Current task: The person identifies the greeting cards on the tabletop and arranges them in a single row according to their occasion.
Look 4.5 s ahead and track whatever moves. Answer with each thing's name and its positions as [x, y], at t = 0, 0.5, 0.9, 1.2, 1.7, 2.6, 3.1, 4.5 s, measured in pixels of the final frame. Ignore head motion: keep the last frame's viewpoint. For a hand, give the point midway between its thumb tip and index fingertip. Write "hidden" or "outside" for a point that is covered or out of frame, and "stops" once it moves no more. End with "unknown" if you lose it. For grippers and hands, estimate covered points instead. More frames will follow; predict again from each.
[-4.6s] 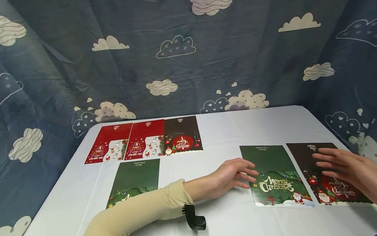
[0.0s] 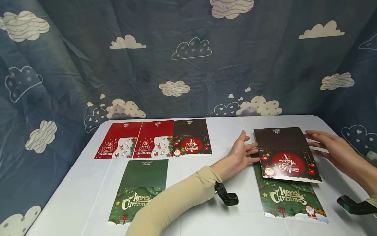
dark brown Christmas card: [285, 153] [270, 143] [257, 138] [250, 136] [237, 134] [229, 133] stops
left hand: [252, 134] [242, 125] [229, 123] [223, 122] [213, 120] [211, 120] [209, 121] [226, 138]
right hand: [312, 132] [294, 124] [280, 120] [272, 119] [259, 116] [246, 118] [245, 120] [270, 132]

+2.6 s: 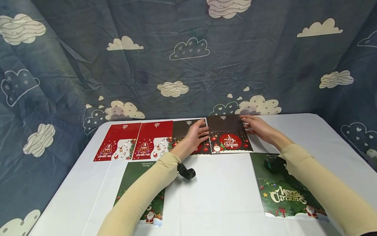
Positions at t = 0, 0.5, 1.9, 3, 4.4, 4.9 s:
green Christmas card: [284, 184] [284, 184] [284, 184] [284, 184] [293, 171] [282, 153]
left hand: [210, 120] [209, 121] [225, 138] [256, 166] [262, 149] [254, 136]
right hand: [245, 118] [244, 119] [270, 131] [317, 169] [325, 159] [315, 142]

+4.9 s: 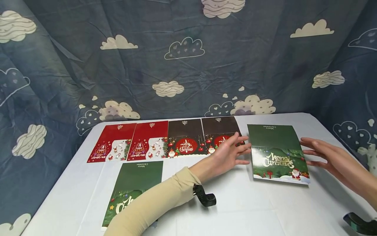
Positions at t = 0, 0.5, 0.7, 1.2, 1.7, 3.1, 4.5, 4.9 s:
green Christmas card: [276, 151] [271, 141] [270, 138] [267, 133] [265, 131] [260, 132] stops
left hand: [249, 135] [244, 128] [242, 125] [240, 121] [239, 119] [239, 123] [220, 133] [202, 143]
right hand: [308, 141] [299, 129] [298, 126] [293, 118] [288, 115] [283, 120] [265, 130] [245, 139]

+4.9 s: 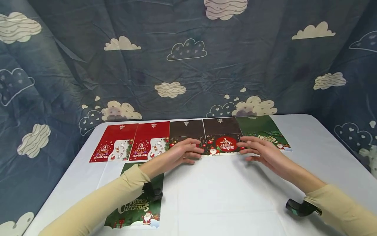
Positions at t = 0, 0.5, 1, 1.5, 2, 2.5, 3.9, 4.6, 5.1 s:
green Christmas card: [137, 193] [137, 193] [137, 193] [137, 193] [137, 193] [139, 193] [183, 178] [217, 170] [241, 161]
left hand: [204, 144] [178, 158] [142, 163] [112, 176] [112, 175] [113, 174] [155, 160] [193, 153] [218, 146]
right hand: [247, 139] [225, 151] [201, 161] [180, 176] [173, 181] [170, 183] [213, 172] [247, 160] [272, 155]

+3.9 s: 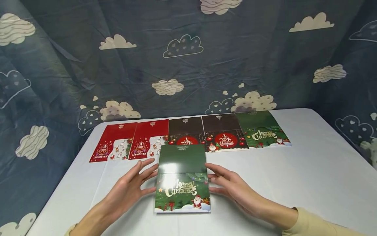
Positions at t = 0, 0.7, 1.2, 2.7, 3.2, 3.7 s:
green Christmas card: [183, 176] [217, 168] [240, 158] [285, 136] [290, 129] [292, 125]
left hand: [154, 159] [192, 151] [217, 143] [260, 118] [266, 111] [265, 109]
right hand: [213, 170] [246, 157] [272, 151] [314, 127] [318, 117] [320, 114]

